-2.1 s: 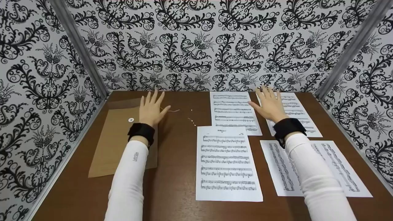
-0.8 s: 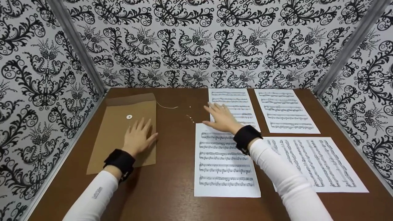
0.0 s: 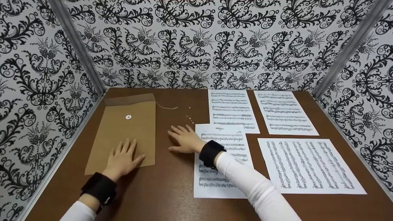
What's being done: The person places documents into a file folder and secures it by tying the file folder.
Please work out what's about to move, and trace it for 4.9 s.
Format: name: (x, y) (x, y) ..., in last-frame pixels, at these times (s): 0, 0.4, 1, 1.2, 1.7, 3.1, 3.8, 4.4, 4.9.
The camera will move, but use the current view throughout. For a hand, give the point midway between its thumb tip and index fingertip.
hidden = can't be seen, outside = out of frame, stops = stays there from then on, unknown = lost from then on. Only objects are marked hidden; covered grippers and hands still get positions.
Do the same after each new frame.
brown string-tie file envelope: (124, 134) (124, 134) (124, 134) (124, 134) (126, 134) (134, 138) (139, 144) stops
right hand: (169, 142) (157, 147) (150, 151) (150, 151) (151, 153) (154, 158) (165, 144) stops

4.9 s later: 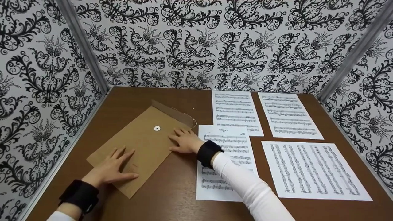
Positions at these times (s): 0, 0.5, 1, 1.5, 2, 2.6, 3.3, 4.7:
left hand: (136, 165) (136, 158) (136, 153) (137, 148) (140, 144) (144, 140) (148, 138) (149, 138)
right hand: (169, 143) (169, 147) (169, 151) (168, 157) (168, 165) (165, 173) (163, 177) (188, 154)

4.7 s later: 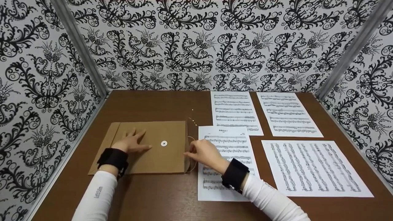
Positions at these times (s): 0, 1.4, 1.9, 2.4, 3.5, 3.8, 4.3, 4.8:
left hand: (149, 140) (149, 140) (149, 138) (148, 135) (174, 139) (177, 139) (178, 138) (179, 135)
right hand: (189, 155) (191, 157) (188, 149) (190, 144) (189, 143) (189, 143) (187, 144) (186, 145)

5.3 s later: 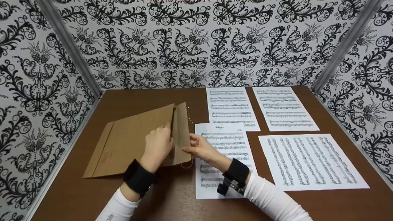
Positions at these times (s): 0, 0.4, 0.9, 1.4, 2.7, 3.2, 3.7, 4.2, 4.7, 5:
left hand: (170, 131) (170, 131) (167, 129) (166, 127) (172, 141) (176, 145) (179, 148) (182, 150) (191, 149) (199, 156)
right hand: (182, 144) (183, 144) (182, 143) (184, 143) (189, 145) (186, 142) (188, 141) (189, 141) (203, 138) (215, 138)

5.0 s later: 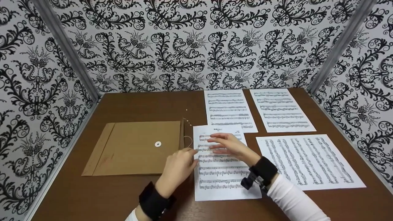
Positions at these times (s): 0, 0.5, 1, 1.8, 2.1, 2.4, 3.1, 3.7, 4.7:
sheet music page with title: (224, 160) (224, 160) (224, 160) (224, 160) (224, 160) (225, 160) (225, 160) (225, 159) (232, 149)
left hand: (198, 158) (209, 170) (210, 183) (209, 180) (209, 181) (210, 181) (209, 181) (210, 181) (208, 175)
right hand: (213, 139) (235, 140) (246, 143) (252, 143) (251, 144) (249, 145) (238, 150) (235, 154) (244, 147)

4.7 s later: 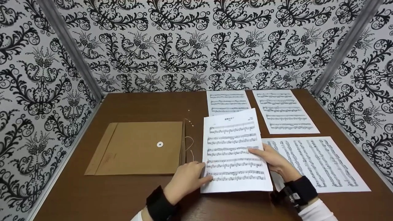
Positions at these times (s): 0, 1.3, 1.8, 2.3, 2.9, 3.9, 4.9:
sheet music page with title: (234, 150) (230, 145) (225, 142) (220, 147) (215, 154) (210, 159) (214, 156)
left hand: (209, 176) (203, 154) (195, 148) (191, 150) (183, 153) (176, 156) (180, 151)
right hand: (246, 149) (243, 143) (238, 142) (240, 140) (244, 138) (244, 138) (247, 137)

